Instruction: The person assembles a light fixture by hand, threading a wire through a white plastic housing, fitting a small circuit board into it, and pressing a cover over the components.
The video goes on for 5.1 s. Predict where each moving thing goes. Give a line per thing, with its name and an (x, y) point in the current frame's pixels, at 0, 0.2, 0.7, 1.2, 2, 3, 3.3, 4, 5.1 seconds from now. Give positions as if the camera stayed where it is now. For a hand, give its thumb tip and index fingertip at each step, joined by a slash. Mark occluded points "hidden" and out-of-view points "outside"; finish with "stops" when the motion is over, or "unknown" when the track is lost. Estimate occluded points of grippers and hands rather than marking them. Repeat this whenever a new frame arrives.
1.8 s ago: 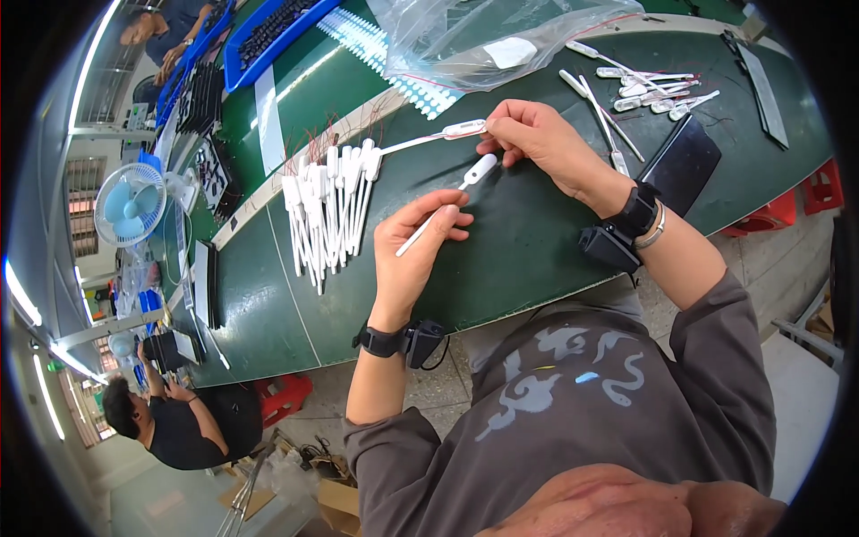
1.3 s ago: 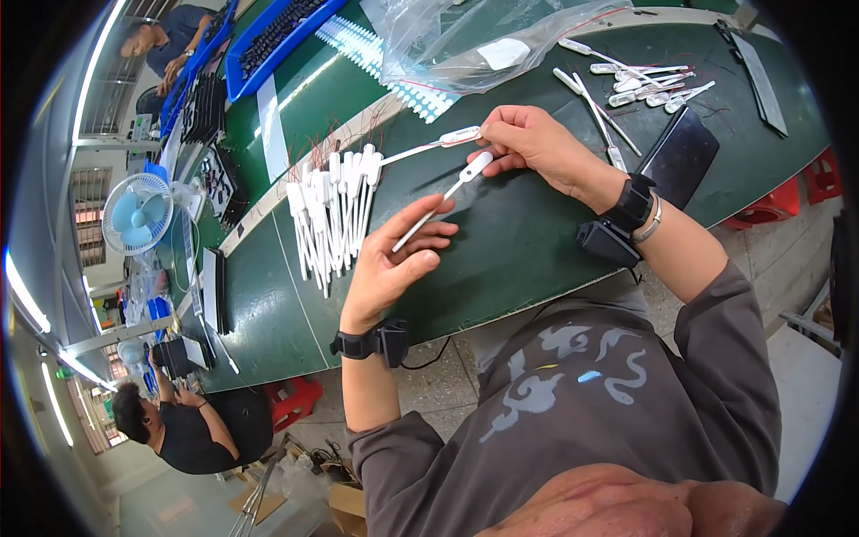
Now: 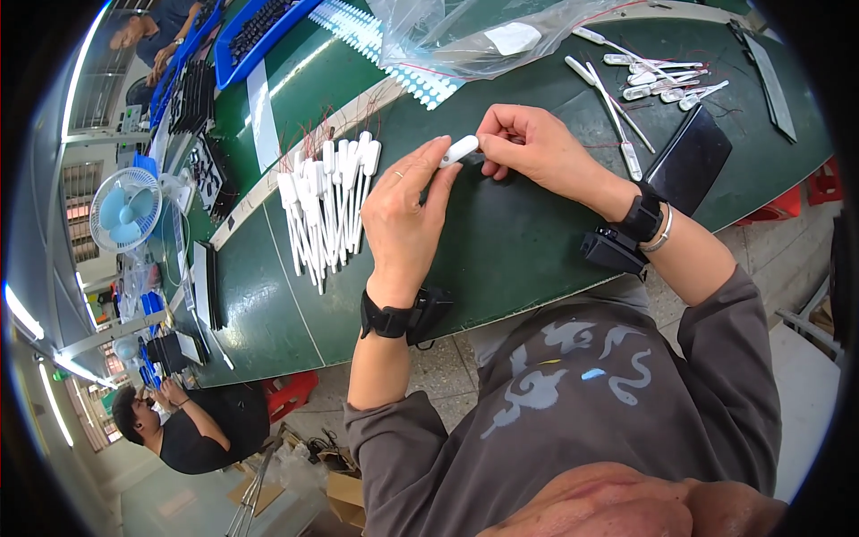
white plastic lamp housing with wires: (468, 158) (466, 160) (465, 164) (464, 165) (463, 165) (439, 168) (462, 179) (475, 179) (480, 189)
white plastic long-stemmed cover: (454, 153) (451, 155) (451, 160) (450, 160) (460, 161) (435, 166) (460, 176) (476, 176) (483, 185)
left hand: (450, 170)/(442, 143) (449, 175)/(440, 147) (449, 181)/(440, 153) (446, 179)/(438, 154) (447, 180)/(442, 155) (443, 183)/(431, 170) (465, 193)/(451, 174) (446, 186)/(442, 171) (456, 196)/(449, 197)
right hand: (477, 139)/(482, 149) (475, 143)/(480, 153) (474, 146)/(480, 156) (472, 151)/(479, 160) (473, 170)/(475, 157) (498, 117)/(489, 78) (470, 185)/(449, 167) (477, 173)/(462, 185) (485, 184)/(473, 192)

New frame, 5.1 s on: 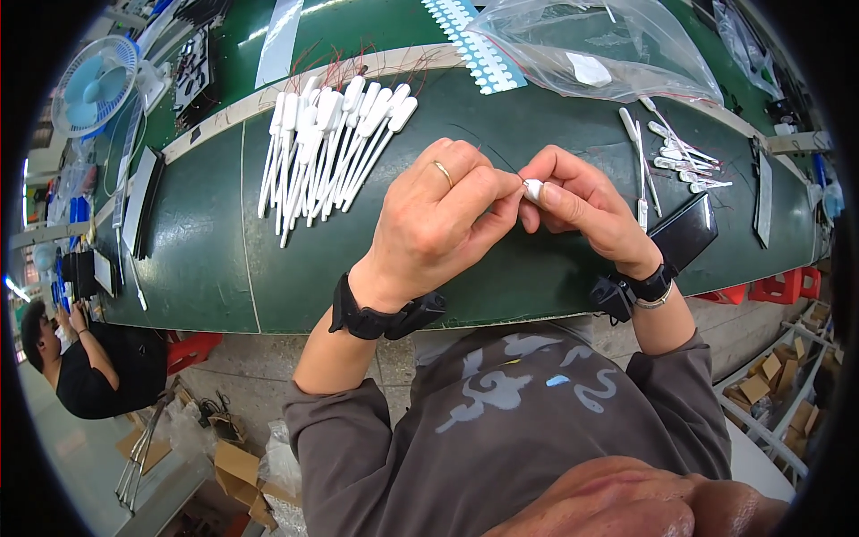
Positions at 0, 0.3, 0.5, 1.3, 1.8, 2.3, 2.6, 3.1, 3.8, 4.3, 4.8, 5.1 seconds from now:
white plastic lamp housing with wires: (533, 192) (530, 190) (532, 193) (522, 190) (511, 212) (529, 195) (524, 206) (532, 205) (524, 186) stops
white plastic long-stemmed cover: (534, 189) (532, 187) (533, 190) (524, 188) (512, 211) (531, 192) (526, 204) (533, 203) (525, 183) stops
left hand: (501, 189)/(507, 187) (504, 192)/(502, 192) (502, 185)/(496, 182) (500, 186)/(493, 183) (498, 178)/(494, 173) (489, 157)/(479, 153) (492, 156)/(496, 167) (496, 173)/(496, 151) (497, 190)/(491, 190) (503, 186)/(500, 181) (495, 178)/(512, 166) (489, 188)/(511, 174)
right hand: (540, 189)/(517, 191) (537, 185)/(520, 193) (536, 178)/(520, 193) (529, 183)/(518, 196) (521, 212)/(511, 210) (535, 195)/(517, 196) (526, 204)/(509, 206) (534, 196)/(514, 207) (527, 185)/(517, 192) (524, 194)/(514, 190) (527, 200)/(519, 193) (533, 192)/(522, 189)

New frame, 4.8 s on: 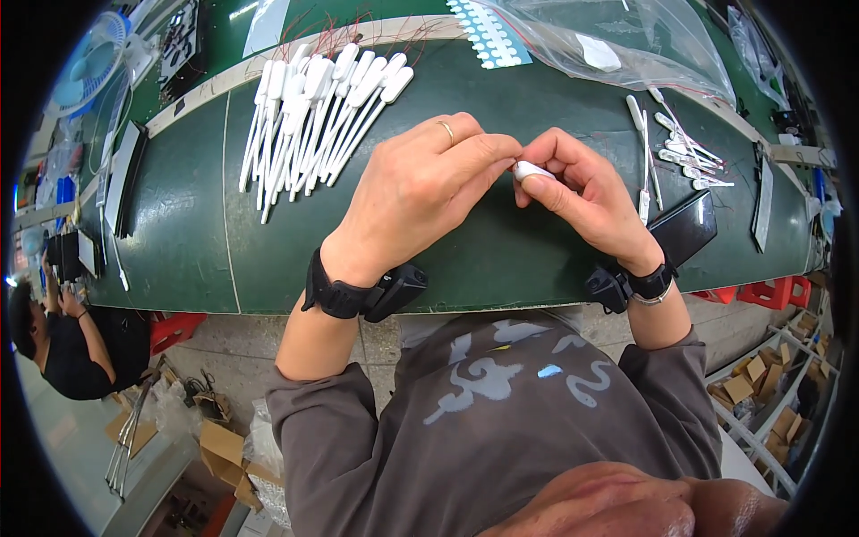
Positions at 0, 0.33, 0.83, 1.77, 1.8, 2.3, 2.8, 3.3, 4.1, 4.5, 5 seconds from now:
white plastic lamp housing with wires: (529, 172) (531, 167) (531, 162) (530, 163) (530, 164) (534, 166) (533, 169) (530, 173) (527, 170) (532, 171) (539, 196)
white plastic long-stemmed cover: (532, 169) (532, 164) (533, 161) (532, 161) (531, 163) (536, 165) (535, 168) (531, 172) (529, 167) (534, 168) (541, 196)
left hand: (494, 156)/(514, 144) (486, 166)/(512, 153) (488, 171)/(509, 157) (490, 164)/(508, 151) (490, 163)/(507, 151) (491, 160)/(514, 155) (500, 158)/(511, 149) (501, 165)/(511, 157) (492, 163)/(511, 155) (498, 166)/(506, 154) (485, 136)/(496, 125)
right hand: (527, 182)/(518, 174) (534, 174)/(522, 169) (530, 171)/(519, 164) (535, 168)/(527, 168) (534, 168)/(527, 168) (539, 165)/(529, 172) (541, 170)/(529, 173) (538, 173)/(525, 177) (535, 163)/(522, 176) (538, 159)/(521, 170) (530, 147)/(509, 163)

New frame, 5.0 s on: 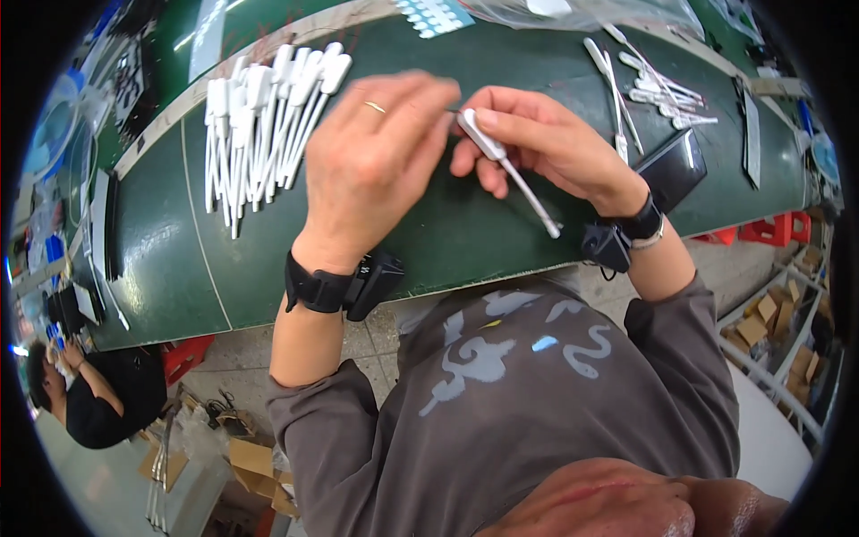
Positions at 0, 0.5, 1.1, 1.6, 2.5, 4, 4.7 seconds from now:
white plastic lamp housing with wires: (502, 161) (516, 102) (507, 72) (515, 69) (498, 95) (484, 123) (489, 142)
white plastic long-stemmed cover: (505, 161) (516, 102) (507, 72) (515, 69) (498, 95) (485, 120) (491, 139)
left hand: (434, 109)/(441, 95) (481, 165)/(464, 159) (447, 132)/(439, 127) (442, 130)/(436, 127) (437, 141)/(430, 141) (446, 126)/(457, 110) (431, 145)/(457, 121)
right hand: (482, 112)/(465, 133) (543, 49)/(499, 54) (558, 39)/(518, 28) (566, 38)/(526, 22) (547, 82)/(512, 43) (490, 132)/(462, 121) (492, 124)/(451, 138)

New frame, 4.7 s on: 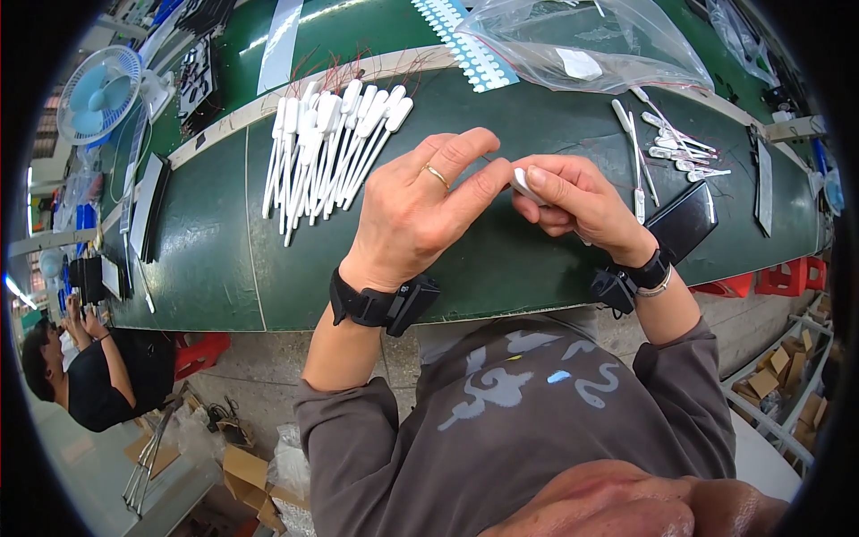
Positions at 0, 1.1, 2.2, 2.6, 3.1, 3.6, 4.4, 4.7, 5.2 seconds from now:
white plastic lamp housing with wires: (525, 187) (520, 186) (537, 185) (537, 199) (523, 153) (515, 164) (452, 130) (466, 143) (493, 152)
white plastic long-stemmed cover: (526, 184) (520, 182) (538, 182) (539, 195) (523, 148) (515, 160) (452, 128) (466, 142) (493, 149)
left hand: (475, 185)/(500, 166) (483, 183)/(488, 176) (532, 209)/(521, 190) (537, 224)/(522, 207) (502, 173)/(495, 155) (504, 176)/(494, 161) (458, 124)/(469, 125) (489, 149)/(496, 151) (417, 106)/(434, 103)
right hand: (528, 171)/(492, 181) (516, 192)/(503, 178) (539, 193)/(520, 175) (536, 207)/(521, 191) (551, 156)/(529, 132) (531, 169)/(515, 145) (562, 136)/(538, 120) (518, 166)/(506, 135) (511, 167)/(504, 154)

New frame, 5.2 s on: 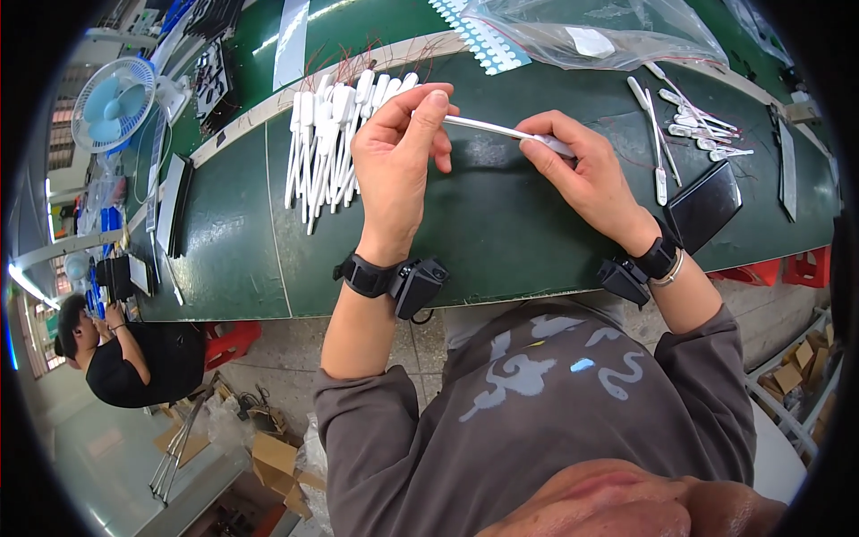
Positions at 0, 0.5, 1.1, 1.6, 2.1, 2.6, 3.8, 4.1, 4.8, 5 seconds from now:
white plastic lamp housing with wires: (507, 133) (509, 123) (512, 119) (511, 120) (513, 118) (518, 118) (509, 136) (509, 136) (508, 126) (510, 122)
white plastic long-stemmed cover: (507, 130) (509, 120) (510, 115) (508, 114) (510, 111) (511, 111) (504, 132) (505, 133) (505, 125) (507, 120)
left hand: (427, 92)/(445, 87) (434, 98)/(444, 81) (444, 102)/(453, 80) (455, 105)/(460, 96) (457, 104)/(457, 103) (461, 113)/(455, 98) (452, 119)/(448, 106) (448, 119)/(446, 105) (422, 110)/(418, 93) (441, 114)/(431, 99)
right hand: (527, 148)/(520, 135) (535, 134)/(527, 130) (541, 125)/(533, 129) (542, 126)/(532, 127) (544, 124)/(534, 124) (544, 123)/(530, 128) (529, 136)/(513, 169) (530, 138)/(514, 166) (532, 134)/(519, 157) (534, 130)/(520, 153)

